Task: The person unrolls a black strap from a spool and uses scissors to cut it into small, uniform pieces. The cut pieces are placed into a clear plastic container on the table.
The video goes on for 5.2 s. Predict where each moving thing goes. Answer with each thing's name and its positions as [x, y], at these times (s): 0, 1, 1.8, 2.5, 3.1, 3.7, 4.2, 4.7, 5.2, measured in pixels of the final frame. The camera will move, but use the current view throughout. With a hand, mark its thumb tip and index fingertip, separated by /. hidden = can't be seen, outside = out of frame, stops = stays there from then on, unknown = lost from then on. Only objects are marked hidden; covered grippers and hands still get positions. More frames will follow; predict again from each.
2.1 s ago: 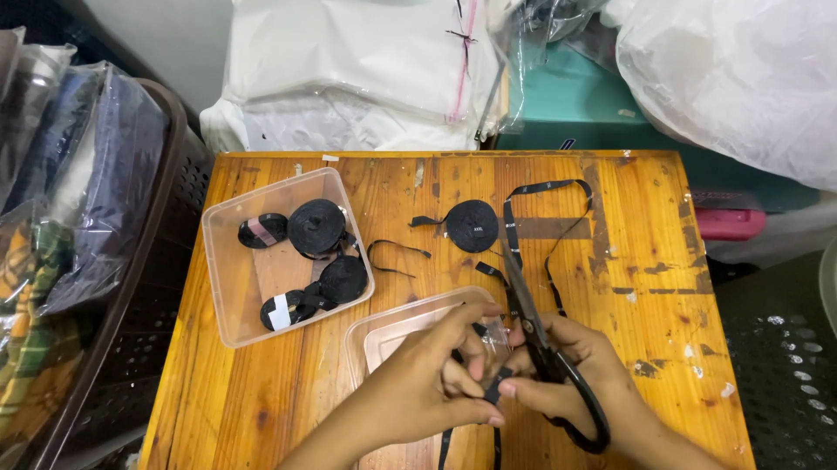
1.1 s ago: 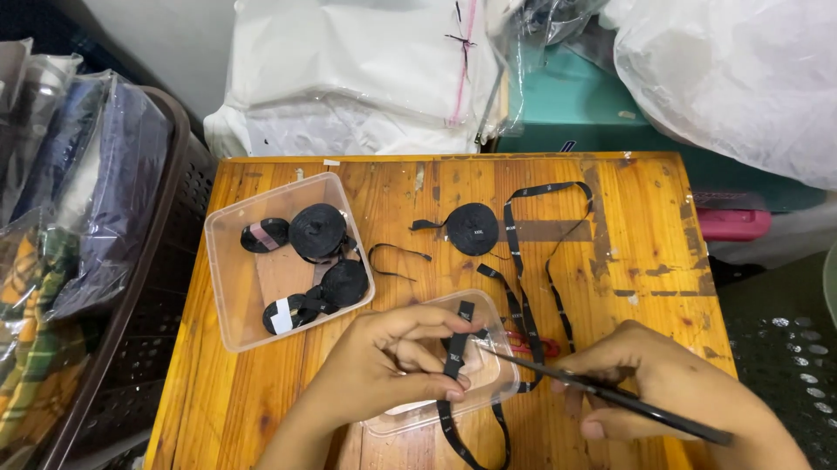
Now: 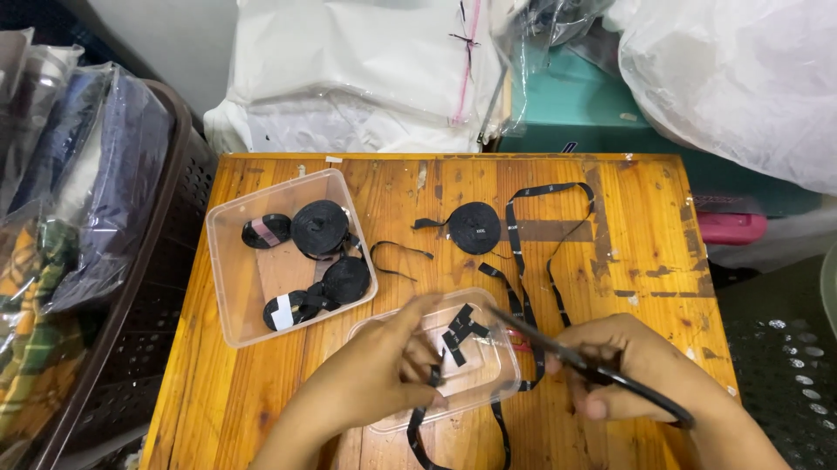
black scissors: [582, 366] [565, 327] [589, 386] [576, 373] [542, 355] [565, 331] [590, 381] [572, 390] [570, 371]
long black label strap: [418, 418] [511, 392] [467, 359] [420, 414] [501, 389] [507, 392] [459, 348] [472, 367] [412, 413]
left hand: [443, 407]/[452, 297] [516, 436]/[526, 377] [477, 394]/[489, 329] [442, 403]/[454, 299] [510, 420]/[508, 310] [509, 427]/[520, 383] [468, 383]/[476, 327] [481, 396]/[491, 346] [430, 401]/[420, 287]
right hand: [576, 409]/[551, 375] [523, 359]/[535, 329] [561, 421]/[547, 401] [561, 414]/[550, 391] [509, 393]/[510, 354] [526, 362]/[531, 328] [567, 422]/[539, 388] [542, 415]/[535, 405] [549, 398]/[540, 383]

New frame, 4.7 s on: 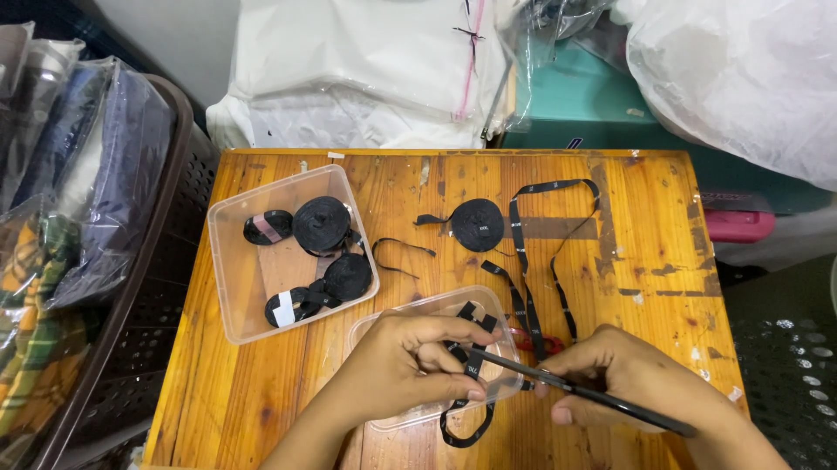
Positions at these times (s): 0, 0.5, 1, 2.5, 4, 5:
black scissors: [575, 389] [573, 369] [540, 360] [587, 392] [551, 352] [556, 351]
long black label strap: [473, 366] [413, 410] [495, 392] [474, 361] [490, 430] [512, 371]
left hand: [482, 394]/[493, 344] [431, 398]/[422, 284] [503, 423]/[503, 315] [480, 401]/[498, 338] [517, 412]/[510, 295] [516, 398]/[515, 301]
right hand: [544, 414]/[537, 404] [552, 397]/[542, 382] [504, 391]/[507, 356] [559, 425]/[540, 406] [514, 385]/[518, 343] [515, 385]/[521, 336]

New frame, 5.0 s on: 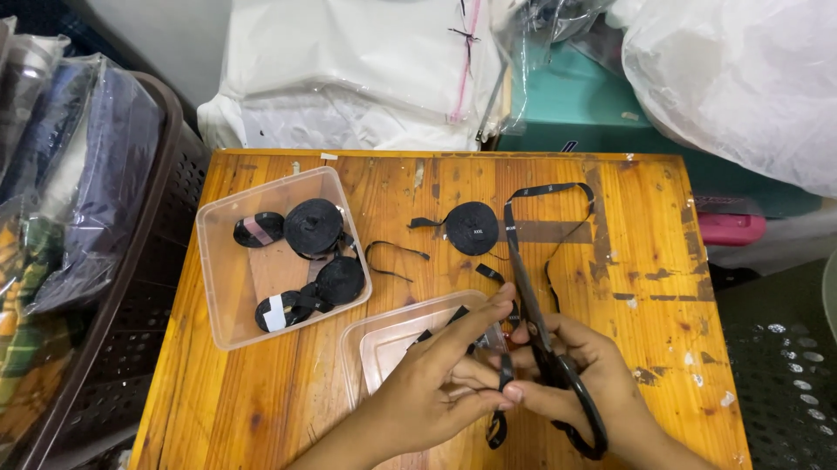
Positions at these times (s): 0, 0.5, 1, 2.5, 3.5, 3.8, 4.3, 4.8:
black scissors: [549, 355] [583, 329] [615, 343] [575, 357] [562, 344] [566, 332] [627, 384] [592, 393]
long black label strap: [505, 376] [519, 384] [487, 359] [493, 407] [508, 387] [509, 394] [472, 359] [480, 369]
left hand: [509, 405]/[509, 306] [512, 412]/[524, 353] [487, 394]/[499, 330] [445, 382]/[437, 268] [508, 414]/[499, 340] [511, 429]/[522, 378] [475, 389]/[485, 338] [481, 397]/[491, 345]
right hand: [508, 390]/[515, 340] [537, 356]/[554, 323] [594, 407]/[564, 321] [542, 386]/[538, 344] [515, 373]/[525, 336] [524, 361]/[536, 326] [630, 428]/[568, 380] [558, 414]/[573, 417]

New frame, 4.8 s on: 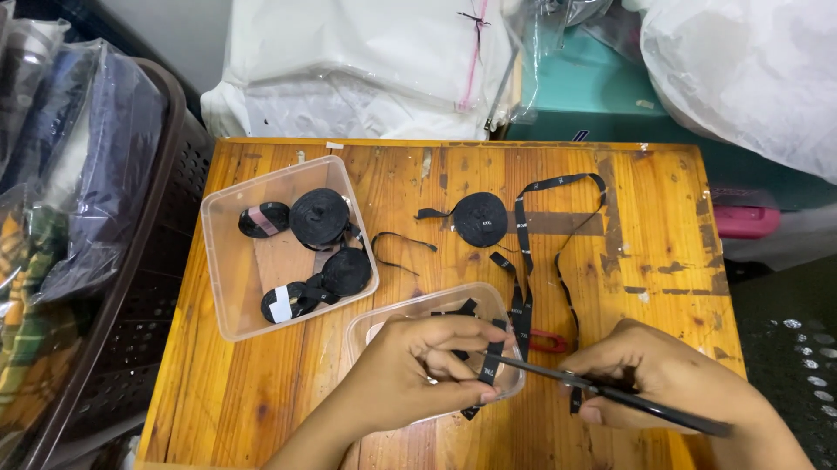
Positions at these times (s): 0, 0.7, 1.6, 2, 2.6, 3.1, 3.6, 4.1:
black scissors: [604, 390] [578, 343] [576, 321] [650, 387] [599, 391] [595, 372] [544, 354] [584, 320]
long black label strap: [490, 366] [463, 355] [519, 395] [482, 353] [491, 369] [434, 369] [511, 397] [528, 402]
left hand: [491, 395]/[501, 341] [465, 390]/[459, 268] [523, 433]/[542, 373] [486, 389]/[494, 335] [495, 401]/[509, 347] [438, 397]/[438, 273] [516, 424]/[505, 294] [524, 449]/[550, 380]
right hand: [569, 411]/[584, 415] [561, 400]/[544, 346] [540, 358]/[545, 315] [631, 425]/[579, 377] [573, 432]/[574, 417] [576, 403]/[553, 371] [512, 392]/[512, 347] [543, 350]/[547, 309]

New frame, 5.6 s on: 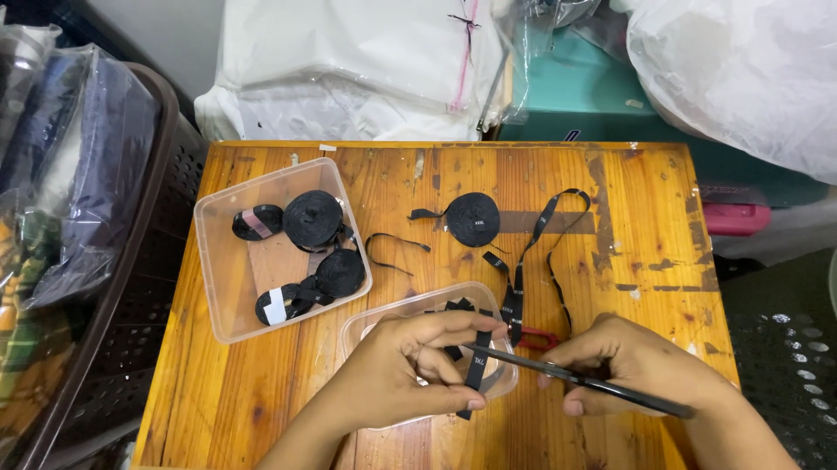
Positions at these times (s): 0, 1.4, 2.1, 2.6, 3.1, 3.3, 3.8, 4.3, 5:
black scissors: [575, 379] [570, 330] [612, 374] [597, 382] [593, 377] [570, 348] [566, 339] [593, 314] [600, 379]
long black label strap: [477, 362] [512, 385] [474, 350] [488, 360] [423, 402] [461, 412] [511, 378] [521, 379] [484, 353]
left hand: [483, 403]/[499, 330] [515, 424]/[531, 359] [477, 390]/[478, 318] [491, 397]/[501, 333] [440, 388]/[436, 275] [461, 395]/[456, 262] [515, 408]/[493, 281] [518, 409]/[533, 360] [483, 382]/[494, 325]
right hand: [556, 410]/[537, 391] [529, 362]/[538, 326] [597, 414]/[557, 377] [569, 419]/[562, 402] [578, 420]/[564, 393] [558, 400]/[534, 352] [519, 371]/[538, 338] [548, 350]/[557, 314] [576, 419]/[545, 384]

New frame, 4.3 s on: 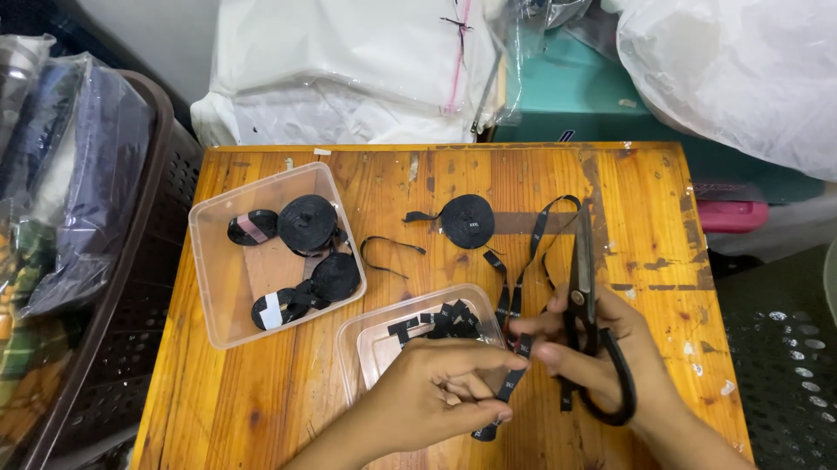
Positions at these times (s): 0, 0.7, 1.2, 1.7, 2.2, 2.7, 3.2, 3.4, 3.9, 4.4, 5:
black scissors: [583, 313] [591, 378] [586, 380] [558, 335] [547, 326] [576, 309] [581, 301] [589, 296] [579, 303] [563, 339] [565, 307]
long black label strap: [513, 379] [475, 354] [439, 397] [481, 385] [508, 376] [531, 346] [535, 345] [538, 343] [532, 354] [517, 387] [507, 363]
shallow clear plastic container: [418, 352] [418, 352] [418, 352] [418, 352] [418, 352] [464, 393] [449, 410] [449, 410] [459, 420] [436, 381] [432, 361]
small black cut label piece: hidden hidden hidden [402, 288] [402, 288] [402, 288] [404, 290] [418, 330] [463, 457] hidden hidden
left hand: [509, 409]/[523, 360] [474, 382]/[484, 325] [448, 375]/[455, 291] [484, 398]/[473, 285] [512, 406]/[498, 306] [410, 331]/[423, 320] [396, 300]/[393, 303] [402, 302]/[392, 320] [436, 368]/[410, 372] [484, 372]/[482, 359] [500, 394]/[496, 354]
right hand: [539, 349]/[549, 314] [566, 418]/[538, 383] [566, 422]/[553, 397] [535, 399]/[526, 342] [507, 374]/[518, 330] [533, 343]/[547, 307] [538, 344]/[549, 314] [542, 337]/[553, 305] [539, 347]/[551, 312] [529, 393]/[538, 341] [519, 348]/[531, 311]

